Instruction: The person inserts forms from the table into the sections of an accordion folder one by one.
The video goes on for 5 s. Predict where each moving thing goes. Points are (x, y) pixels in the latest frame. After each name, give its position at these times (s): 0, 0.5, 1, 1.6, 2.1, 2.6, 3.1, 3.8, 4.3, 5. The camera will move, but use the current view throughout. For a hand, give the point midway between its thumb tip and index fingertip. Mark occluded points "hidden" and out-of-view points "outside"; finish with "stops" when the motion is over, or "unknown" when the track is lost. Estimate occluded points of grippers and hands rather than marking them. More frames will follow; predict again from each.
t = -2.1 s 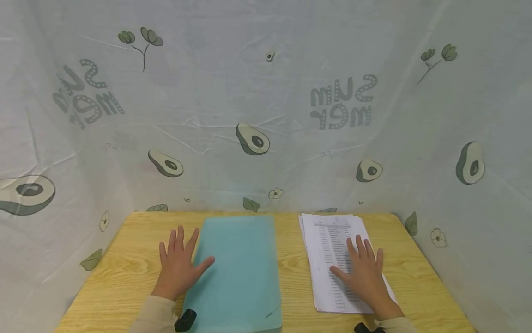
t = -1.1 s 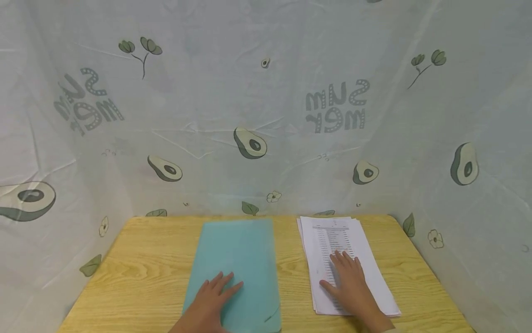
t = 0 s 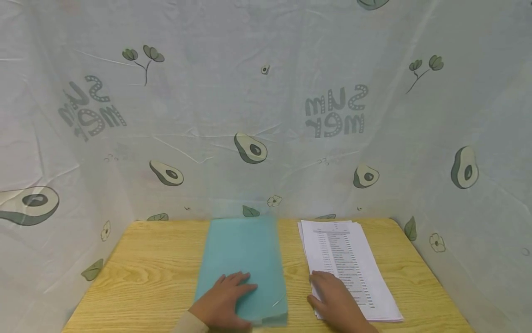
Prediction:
left hand: (261, 306) (264, 305) (293, 303) (283, 280) (279, 273) (270, 263) (248, 253) (234, 250) (236, 244) (224, 243)
right hand: (312, 287) (287, 312) stops

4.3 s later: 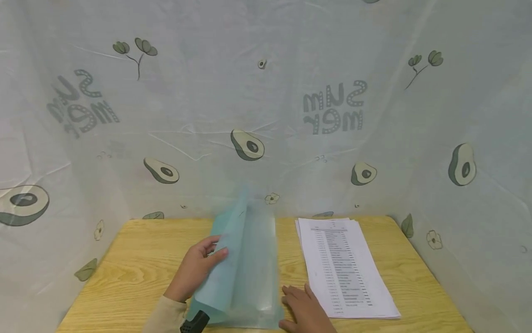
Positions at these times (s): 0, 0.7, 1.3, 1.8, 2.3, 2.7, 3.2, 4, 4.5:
left hand: (233, 243) (221, 242) (217, 240) (222, 239) stops
right hand: (284, 314) (284, 310) (283, 310) (295, 296) (377, 261) (380, 268) (378, 269) (382, 265) (377, 266)

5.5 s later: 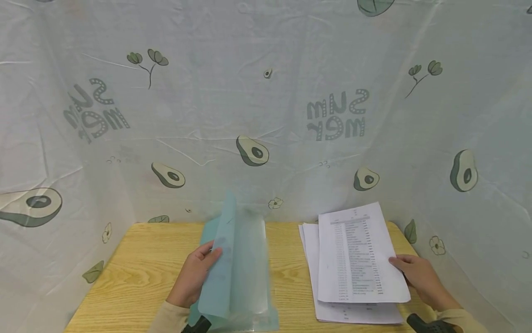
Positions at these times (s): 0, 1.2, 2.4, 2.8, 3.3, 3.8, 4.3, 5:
white printed form: (358, 255) (356, 249) (327, 241) (316, 242) (301, 243) (285, 245) (277, 247) (273, 250)
left hand: (228, 243) (234, 247) (236, 248) (239, 248) stops
right hand: (396, 257) (394, 250) (365, 241) (353, 240) (339, 238) (323, 238) (313, 238) (309, 241)

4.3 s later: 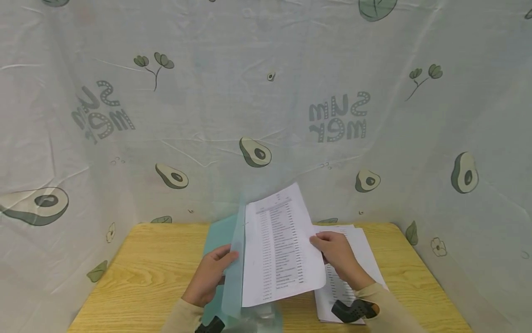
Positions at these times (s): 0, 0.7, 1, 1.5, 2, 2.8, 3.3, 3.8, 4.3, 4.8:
white printed form: (279, 247) (275, 250) (277, 249) (274, 253) (267, 254) (258, 255) (258, 256) (257, 259) stops
right hand: (315, 239) (311, 241) (314, 240) (310, 241) (299, 243) (283, 248) (278, 249) (272, 252) (267, 255) (268, 256)

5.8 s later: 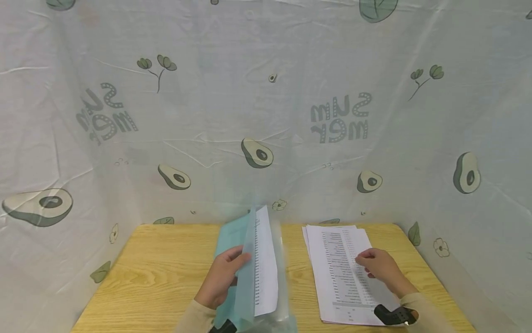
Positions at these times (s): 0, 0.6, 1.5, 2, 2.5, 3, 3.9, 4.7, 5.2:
white printed form: (350, 272) (350, 272) (348, 273) (343, 273) (341, 269) (340, 261) (338, 254) (337, 249) (336, 245)
right hand: (362, 259) (381, 273) (384, 272) (377, 268) (375, 261) (377, 256) (374, 248) (373, 244) (371, 241)

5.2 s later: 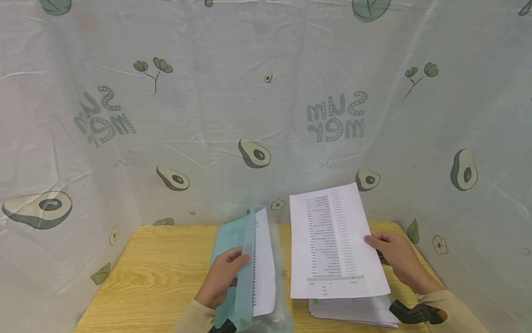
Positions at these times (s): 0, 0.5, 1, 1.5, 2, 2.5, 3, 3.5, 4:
white printed form: (332, 243) (323, 244) (305, 245) (294, 247) (292, 252) (289, 253) (283, 255) (286, 256) (280, 255)
right hand: (369, 239) (361, 236) (342, 236) (331, 237) (329, 239) (324, 238) (315, 241) (318, 242) (309, 242)

